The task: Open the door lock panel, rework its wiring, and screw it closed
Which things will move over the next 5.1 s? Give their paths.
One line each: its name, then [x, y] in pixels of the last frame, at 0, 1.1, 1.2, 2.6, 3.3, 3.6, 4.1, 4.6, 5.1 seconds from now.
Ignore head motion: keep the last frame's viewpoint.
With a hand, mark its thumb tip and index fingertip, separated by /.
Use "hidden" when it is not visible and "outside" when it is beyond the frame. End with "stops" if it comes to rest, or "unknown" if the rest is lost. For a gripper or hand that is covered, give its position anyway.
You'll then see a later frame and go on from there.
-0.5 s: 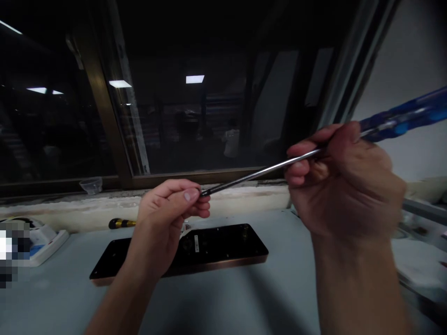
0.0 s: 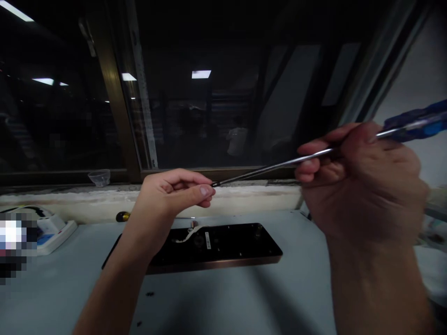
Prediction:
blue-handled screwdriver: [383, 133] [287, 154] [274, 163] [248, 189] [252, 188] [255, 189] [257, 191] stops
left hand: [212, 188]/[208, 185] [242, 239]/[251, 241] [244, 245]/[251, 250] [232, 274]/[237, 234] [253, 252]/[253, 240] [253, 249]/[257, 243] [253, 243]/[254, 241] [256, 243]/[253, 243] [256, 251]/[254, 238]
right hand: [345, 122]/[334, 140] [259, 175]/[262, 181] [250, 185]/[253, 191] [226, 214]/[240, 217] [235, 214]/[249, 212] [246, 213]/[238, 201] [244, 216]/[246, 204] [242, 216]/[249, 209] [248, 219]/[248, 214]

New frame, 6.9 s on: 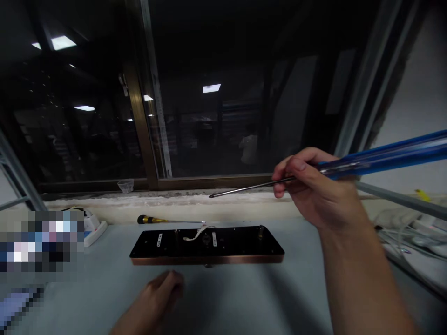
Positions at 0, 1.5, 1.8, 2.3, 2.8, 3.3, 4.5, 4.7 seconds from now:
blue-handled screwdriver: [327, 170] [291, 175] [284, 175] [271, 179] [271, 185] [301, 162] [240, 186] [243, 182]
small black screw: hidden [193, 175] [192, 174] [188, 172] [192, 174] [222, 193] hidden hidden
left hand: [175, 285]/[181, 295] [190, 166]/[186, 175] [187, 166]/[185, 173] [182, 165]/[184, 172] [187, 169]/[188, 173] [219, 195]/[225, 195] [229, 226]/[238, 230] [229, 226]/[238, 230]
right hand: [291, 163]/[294, 173] [271, 164]/[273, 172] [266, 163]/[270, 172] [252, 167]/[257, 174] [250, 177]/[250, 179] [266, 156]/[275, 164] [228, 193]/[232, 198] [231, 190]/[239, 194]

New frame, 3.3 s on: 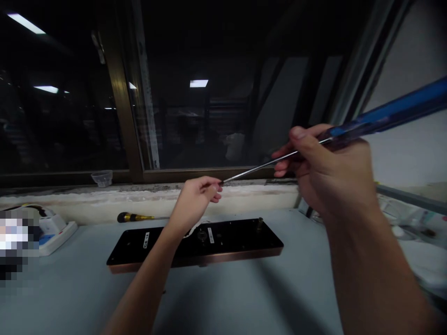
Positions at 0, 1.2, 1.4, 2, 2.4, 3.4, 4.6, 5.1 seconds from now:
blue-handled screwdriver: [334, 137] [241, 175] [243, 171] [235, 171] [232, 171] [247, 170] [243, 168] [243, 170]
left hand: [218, 187]/[223, 186] [224, 221]/[233, 224] [224, 221]/[233, 225] [230, 216]/[237, 217] [234, 215]/[234, 218] [237, 213]/[238, 215] [232, 216]/[229, 219] unknown
right hand: [286, 133]/[295, 144] [227, 184]/[232, 190] [229, 180]/[238, 185] [231, 183]/[226, 182] [227, 189]/[224, 188] [226, 189]/[230, 189] [230, 177]/[229, 184] [230, 177]/[228, 184]

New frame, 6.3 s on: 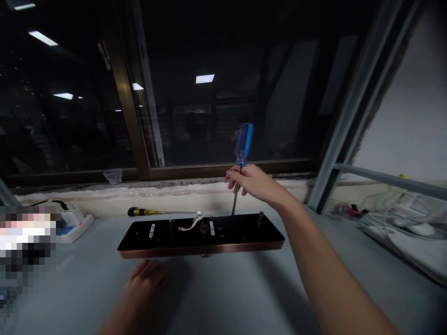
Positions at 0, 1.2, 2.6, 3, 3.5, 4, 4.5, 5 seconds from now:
blue-handled screwdriver: [240, 165] [360, 118] [279, 146] [265, 165] [265, 174] [261, 176] [281, 172] [298, 171]
left hand: [161, 279]/[171, 279] [229, 155]/[224, 153] [263, 219]/[267, 221] [276, 234]/[273, 236] [263, 236]/[274, 236] [266, 255]/[256, 213] [261, 252]/[252, 218] [260, 250]/[251, 217]
right hand: [228, 173]/[227, 181] [343, 96]/[297, 120] [256, 162]/[259, 174] [247, 181]/[258, 190] [252, 194]/[261, 199] [254, 194]/[260, 202] [268, 196]/[273, 198] [280, 190]/[271, 191]

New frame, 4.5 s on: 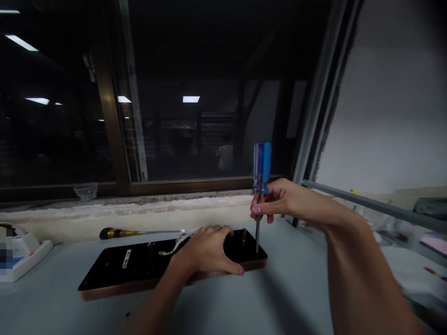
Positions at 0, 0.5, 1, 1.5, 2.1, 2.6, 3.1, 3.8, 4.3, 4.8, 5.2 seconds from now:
blue-handled screwdriver: [260, 191] [275, 190] [265, 182] [250, 188] [266, 190] [259, 191] [303, 152] [339, 143] [346, 142] [368, 131] [340, 153]
small black screw: [128, 315] [128, 315] [128, 315] [128, 315] [128, 315] [128, 315] hidden hidden hidden hidden [181, 162]
left hand: [246, 275]/[236, 236] [245, 274]/[235, 235] [242, 268]/[230, 231] [245, 271]/[232, 238] [244, 271]/[233, 239] [245, 273]/[234, 240] [221, 240]/[223, 232] [109, 328]/[129, 321] outside/[135, 318] [195, 208]/[200, 206] [175, 162]/[170, 158]
right hand: [250, 214]/[255, 216] [260, 208]/[252, 209] [249, 203]/[255, 209] [245, 207]/[246, 209] [250, 211]/[250, 209] [252, 215]/[254, 213] [275, 172]/[276, 173] [300, 157]/[296, 160] [307, 154]/[300, 160] [328, 137]/[317, 141] [295, 138]/[302, 135]

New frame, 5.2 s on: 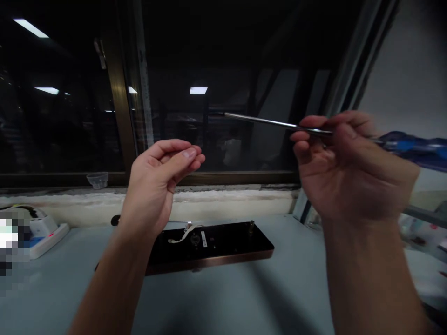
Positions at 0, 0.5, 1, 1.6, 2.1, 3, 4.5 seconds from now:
blue-handled screwdriver: [381, 142] [332, 153] [340, 156] [326, 164] [318, 163] [262, 170] [254, 172]
small black screw: [198, 151] [174, 141] [194, 154] [194, 169] [201, 189] hidden hidden
left hand: [193, 151]/[189, 146] [174, 144]/[169, 141] [192, 157]/[186, 152] [192, 170]/[186, 166] [200, 191]/[203, 190] [221, 225]/[226, 221] [213, 221]/[204, 232]
right hand: [325, 128]/[338, 123] [311, 153]/[325, 137] [311, 155]/[321, 146] [293, 165]/[296, 153] [271, 166]/[274, 151] [245, 182]/[254, 181] [240, 186]/[253, 188]

